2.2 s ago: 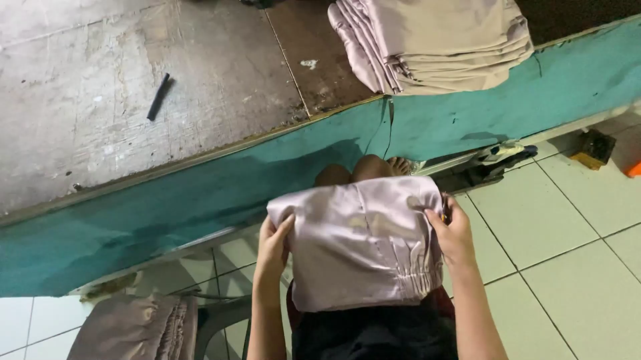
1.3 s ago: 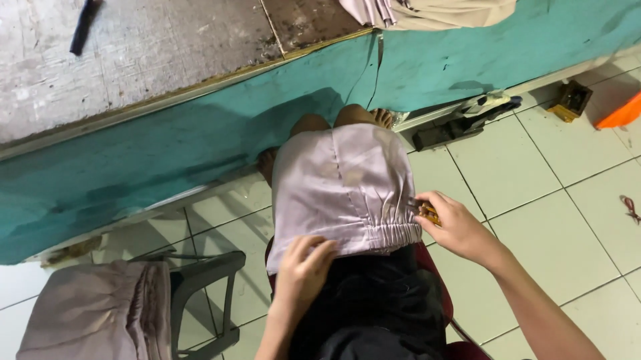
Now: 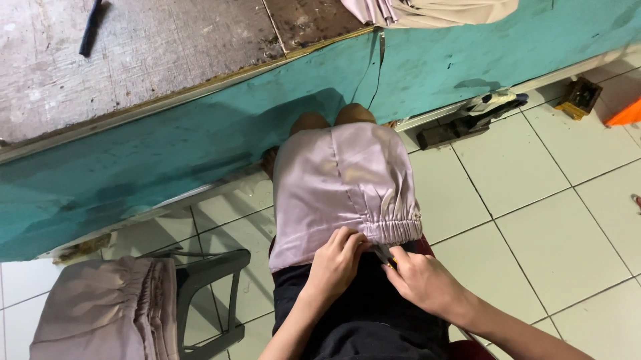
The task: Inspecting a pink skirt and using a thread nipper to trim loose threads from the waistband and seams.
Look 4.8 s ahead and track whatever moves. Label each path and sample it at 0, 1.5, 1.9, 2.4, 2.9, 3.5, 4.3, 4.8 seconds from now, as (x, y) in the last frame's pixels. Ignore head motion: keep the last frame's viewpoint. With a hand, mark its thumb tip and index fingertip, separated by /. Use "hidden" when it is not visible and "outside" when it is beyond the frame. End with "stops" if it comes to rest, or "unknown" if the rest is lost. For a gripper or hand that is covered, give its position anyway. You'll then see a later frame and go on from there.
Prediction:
yellow-handled thread nipper: (387, 258) (376, 254) (372, 250) (391, 232) (413, 238) (419, 239) (422, 213) (416, 196)
left hand: (366, 242)/(362, 239) (350, 242)/(351, 238) (353, 243)/(355, 237) (363, 255)/(360, 241) (334, 255)/(329, 248) (303, 248)/(304, 242) (299, 208)/(293, 211) (299, 201)/(294, 203)
right hand: (384, 268)/(397, 265) (374, 265)/(379, 259) (371, 263)/(381, 260) (386, 237)/(386, 228) (401, 247)/(398, 225) (401, 246)/(397, 225) (403, 218)/(399, 213) (403, 201)/(409, 189)

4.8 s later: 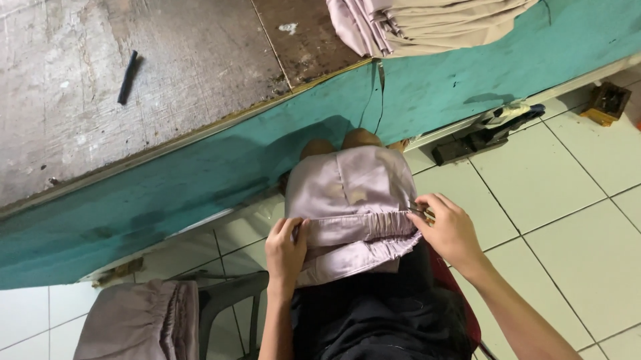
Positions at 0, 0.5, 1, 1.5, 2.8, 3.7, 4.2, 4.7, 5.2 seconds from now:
pink satin skirt: (351, 212) (351, 214) (345, 215) (348, 213) (345, 214) stops
yellow-handled thread nipper: (423, 213) (416, 232) (409, 240) (353, 271) (335, 271) (314, 275) (353, 231) (410, 243) (431, 246)
left hand: (307, 222)/(302, 223) (266, 236)/(265, 232) (296, 265)/(301, 256) (307, 264)/(310, 259) (291, 275)/(294, 274) (297, 283)/(300, 282) outside (307, 274)/(309, 264) (304, 297)/(284, 268)
right hand: (409, 218)/(415, 206) (412, 233)/(410, 222) (422, 239)/(400, 225) (360, 272)/(339, 257) (327, 281)/(329, 267) (312, 278)/(322, 273) (346, 242)/(343, 241) (414, 250)/(393, 236) (424, 261)/(420, 239)

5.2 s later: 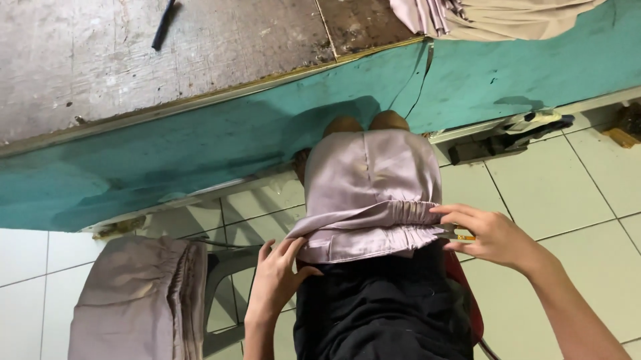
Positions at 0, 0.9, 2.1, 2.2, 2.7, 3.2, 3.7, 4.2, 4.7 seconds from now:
yellow-handled thread nipper: (457, 236) (457, 201) (442, 199) (441, 197) (443, 196) (446, 200) (455, 243) (456, 245) (463, 209)
left hand: (321, 270)/(304, 240) (299, 196)/(291, 198) (410, 200)/(400, 200) (409, 200)/(398, 200) (387, 205)/(390, 189) (398, 202)/(397, 200) (403, 242)/(393, 231) (395, 244)/(394, 234) (349, 211)/(346, 202)
right hand: (448, 250)/(446, 228) (439, 200)/(446, 196) (430, 200)/(435, 192) (429, 199)/(434, 191) (431, 198)/(433, 193) (431, 199)/(436, 191) (452, 236)/(445, 235) (446, 240)/(443, 240) (447, 206)/(450, 197)

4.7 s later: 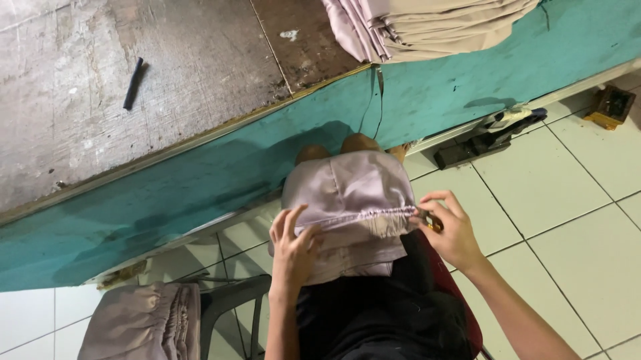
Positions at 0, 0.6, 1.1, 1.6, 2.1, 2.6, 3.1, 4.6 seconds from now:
yellow-handled thread nipper: (430, 221) (413, 243) (399, 259) (403, 236) (406, 231) (402, 230) (403, 231) (351, 261)
left hand: (322, 237)/(318, 228) (301, 278)/(307, 270) (303, 271)/(302, 267) (303, 247)/(300, 249) (304, 239)/(298, 234) (340, 266)/(339, 250) (343, 262)/(342, 257) (339, 276)/(342, 273)
right hand: (415, 219)/(416, 211) (406, 214)/(399, 210) (402, 256)/(390, 252) (400, 238)/(392, 228) (392, 235)/(394, 225) (392, 234)/(395, 224) (392, 234)/(395, 225) (354, 267)/(361, 259)

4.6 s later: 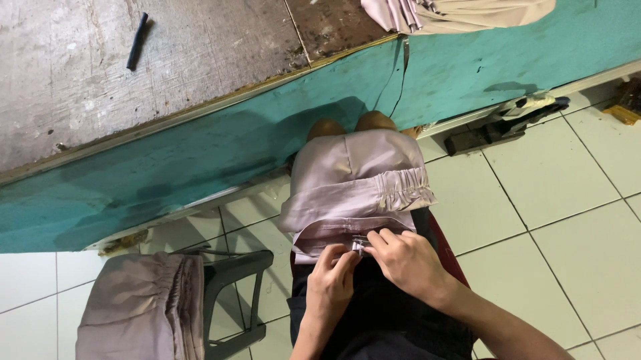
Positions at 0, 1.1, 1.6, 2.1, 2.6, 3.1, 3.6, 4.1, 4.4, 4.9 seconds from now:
yellow-handled thread nipper: (364, 243) (376, 242) (375, 249) (361, 248) (378, 226) (376, 223) (385, 229) (366, 243) (356, 243) (378, 223)
left hand: (351, 258)/(355, 255) (346, 245)/(351, 242) (350, 253)/(351, 253) (348, 252)/(348, 252) (313, 224)/(316, 229) (311, 254)/(319, 239) (354, 244)/(354, 242) (335, 242)/(337, 241) (344, 246)/(342, 247) (344, 245)/(341, 245)
right hand: (366, 250)/(374, 242) (376, 242)/(374, 228) (375, 254)/(381, 238) (366, 257)/(378, 257) (380, 236)/(375, 213) (376, 230)/(372, 209) (384, 236)/(376, 213) (363, 254)/(369, 236) (357, 251)/(367, 242) (372, 229)/(379, 215)

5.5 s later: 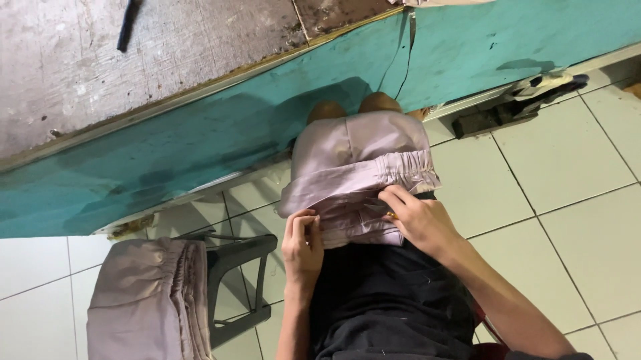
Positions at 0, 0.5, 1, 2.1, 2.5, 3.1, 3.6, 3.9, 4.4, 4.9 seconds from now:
yellow-handled thread nipper: (385, 212) (388, 209) (395, 206) (401, 204) (415, 212) (417, 193) (416, 183) (413, 183) (366, 212) (354, 203)
left hand: (313, 218)/(314, 220) (265, 221)/(248, 215) (364, 232)/(361, 213) (361, 236)/(355, 225) (316, 230)/(316, 226) (312, 194)/(308, 199) (347, 202)/(344, 191) (350, 194)/(351, 191) (335, 199)/(343, 197) (337, 201)/(340, 202)
right hand: (386, 219)/(379, 198) (385, 219)/(380, 198) (387, 217)/(384, 197) (389, 223)/(387, 197) (404, 229)/(401, 208) (408, 198)/(407, 192) (407, 183)/(413, 183) (404, 183)/(414, 181) (368, 220)/(372, 208) (358, 212)/(362, 204)

